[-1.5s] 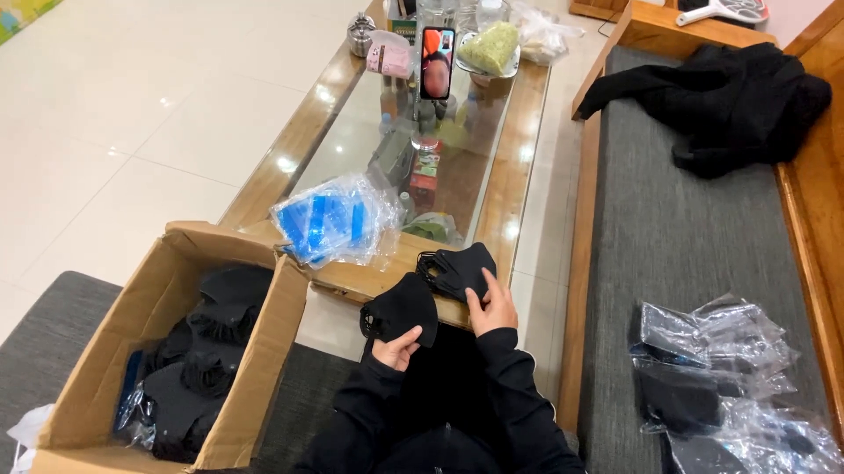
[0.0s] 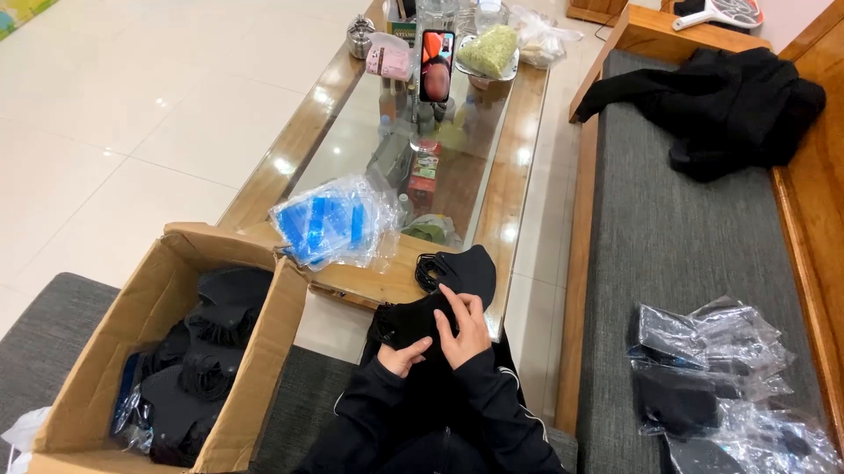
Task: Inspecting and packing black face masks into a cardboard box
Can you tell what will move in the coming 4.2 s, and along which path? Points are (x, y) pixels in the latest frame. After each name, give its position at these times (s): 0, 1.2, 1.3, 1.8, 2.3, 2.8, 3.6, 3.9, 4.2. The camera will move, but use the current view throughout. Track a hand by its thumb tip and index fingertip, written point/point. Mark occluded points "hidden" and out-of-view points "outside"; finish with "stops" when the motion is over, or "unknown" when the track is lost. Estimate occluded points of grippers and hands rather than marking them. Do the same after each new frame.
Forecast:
black face mask: hidden hidden hidden (407, 305) (436, 281) (464, 274) stops
left hand: (434, 339)/(418, 320) (434, 340)/(419, 320) (433, 339)/(419, 321) (420, 326)/(407, 311) (422, 324)/(413, 318) (419, 321)/(412, 321) (419, 332)/(416, 318) stops
right hand: (438, 311)/(443, 285) (436, 311)/(431, 309) (433, 313)/(431, 308) (425, 325)/(429, 318) (461, 292)/(465, 287) (484, 284)/(488, 281) (474, 292)/(479, 284) (430, 323)/(440, 297) (434, 323)/(443, 295)

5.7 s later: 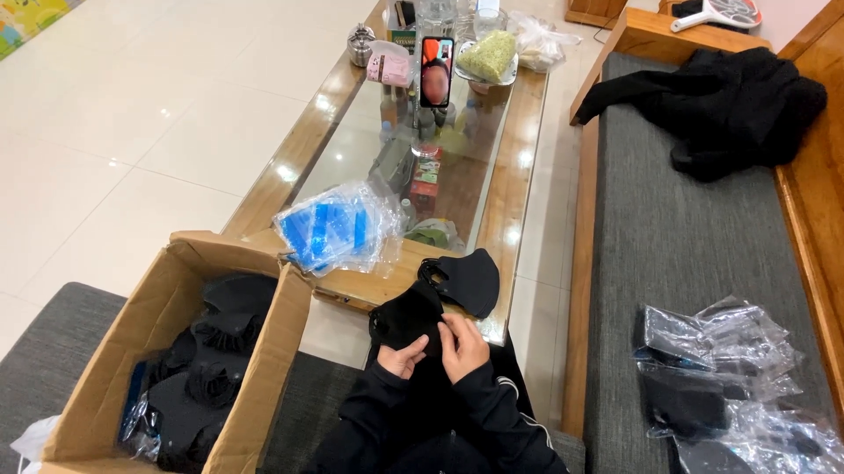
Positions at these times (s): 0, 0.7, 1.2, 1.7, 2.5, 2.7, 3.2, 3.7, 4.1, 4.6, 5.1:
black face mask: (411, 309) (465, 276) (467, 279) (466, 278) (466, 278) (466, 278) (466, 278) (466, 278) (466, 278) hidden hidden
black face mask: hidden hidden hidden hidden hidden hidden hidden hidden (418, 311) (453, 279) (466, 275)
right hand: (443, 325)/(441, 317) (486, 288)/(491, 283) (490, 287)/(495, 281) (470, 297)/(479, 270) (470, 299)/(480, 272) (471, 300)/(478, 273) (440, 315)/(438, 292) (436, 332)/(437, 325) (445, 325)/(446, 320) (472, 297)/(477, 294) (483, 291)/(490, 285)

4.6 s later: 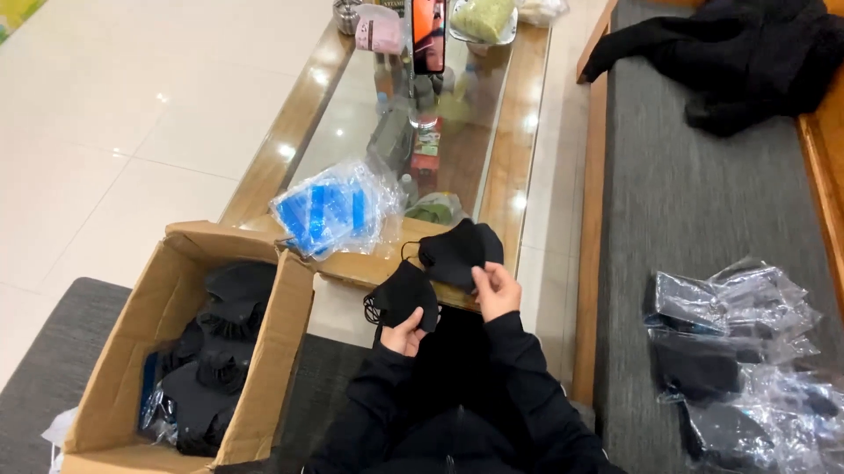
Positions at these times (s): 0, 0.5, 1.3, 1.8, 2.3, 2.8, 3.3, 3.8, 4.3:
left hand: (423, 305)/(417, 296) (422, 308)/(415, 293) (423, 308)/(420, 295) (428, 307)/(416, 290) (429, 312)/(424, 296) stops
right hand: (475, 269)/(480, 266) (486, 263)/(494, 256) (472, 271)/(480, 256) (467, 278)/(479, 258) (439, 306)/(443, 280) (439, 289)/(441, 262) (436, 292)/(440, 293) (437, 311)/(439, 302) (438, 313)/(438, 300)

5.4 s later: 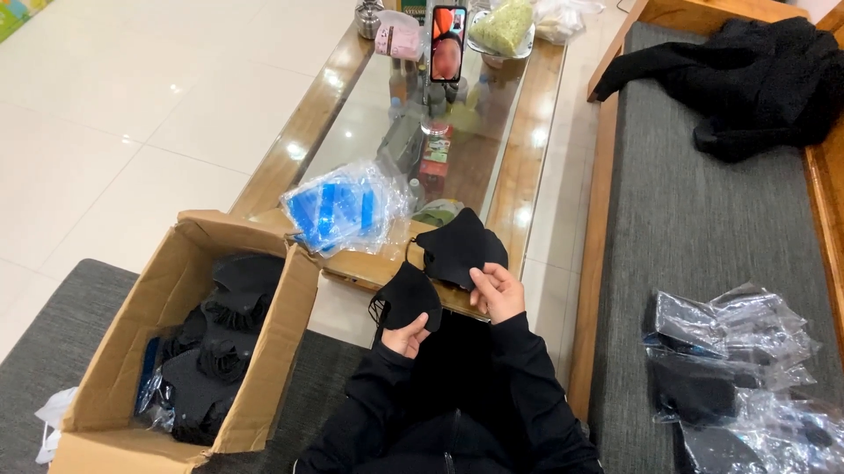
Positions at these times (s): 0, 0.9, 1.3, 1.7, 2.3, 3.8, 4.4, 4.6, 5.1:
black face mask: (455, 246) (472, 259) (473, 260) (474, 262) (474, 262) (474, 262) hidden hidden hidden
black face mask: hidden hidden hidden hidden hidden (414, 295) (474, 257) stops
right hand: (474, 271)/(478, 269) (489, 277)/(498, 263) (488, 276)/(501, 262) (441, 309)/(447, 285) (448, 306)/(446, 290) (444, 306)/(443, 304) (489, 274)/(499, 266) (491, 273)/(503, 263) (485, 276)/(504, 261)

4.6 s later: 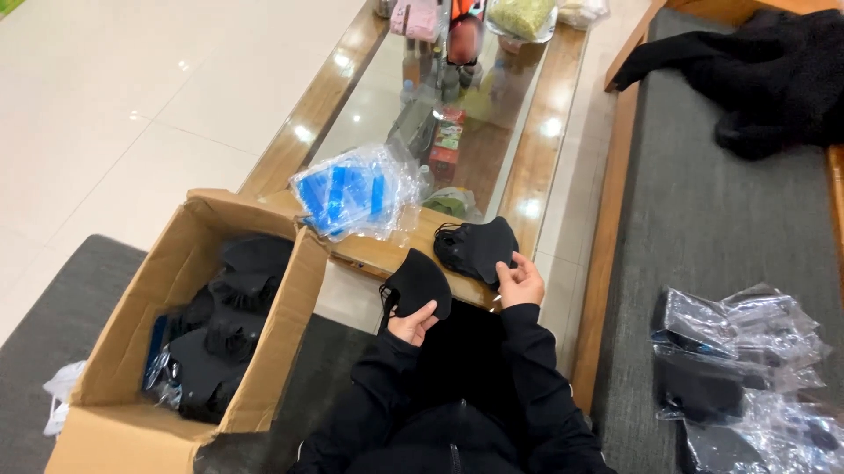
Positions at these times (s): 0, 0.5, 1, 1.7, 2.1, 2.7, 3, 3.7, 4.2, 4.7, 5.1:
black face mask: hidden hidden hidden (428, 283) (429, 280) (436, 270) (478, 243) (483, 247) stops
right hand: (500, 265)/(512, 255) (494, 268)/(513, 253) (455, 287)/(466, 269) (448, 302)/(445, 291) (448, 307)/(444, 297) (463, 275)/(466, 268) (492, 264)/(499, 257) (500, 264)/(513, 252) (499, 268)/(513, 248) (498, 267)/(503, 251) (495, 270)/(496, 253)

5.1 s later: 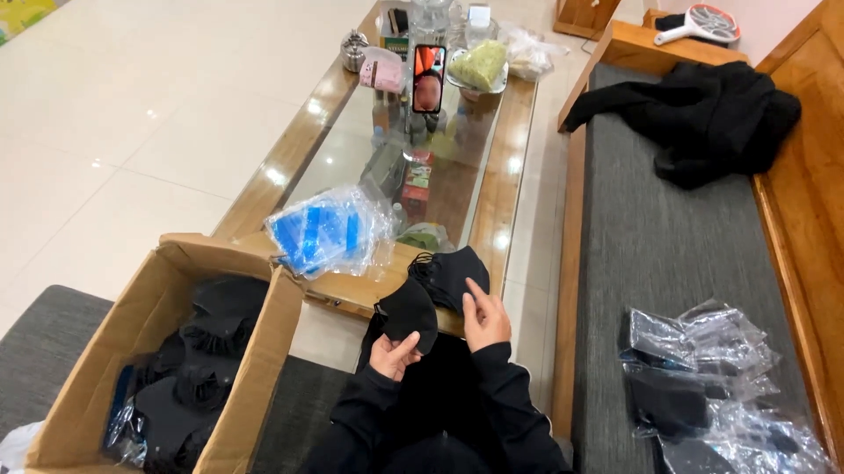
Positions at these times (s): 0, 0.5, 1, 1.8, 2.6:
bunch of black face masks: (407, 313) (401, 313) (400, 319) (455, 274) (459, 279)
right hand: (467, 296)/(468, 280) (422, 329)/(422, 321) (424, 321)/(426, 315) (472, 285)/(482, 274) (458, 293)/(484, 283)

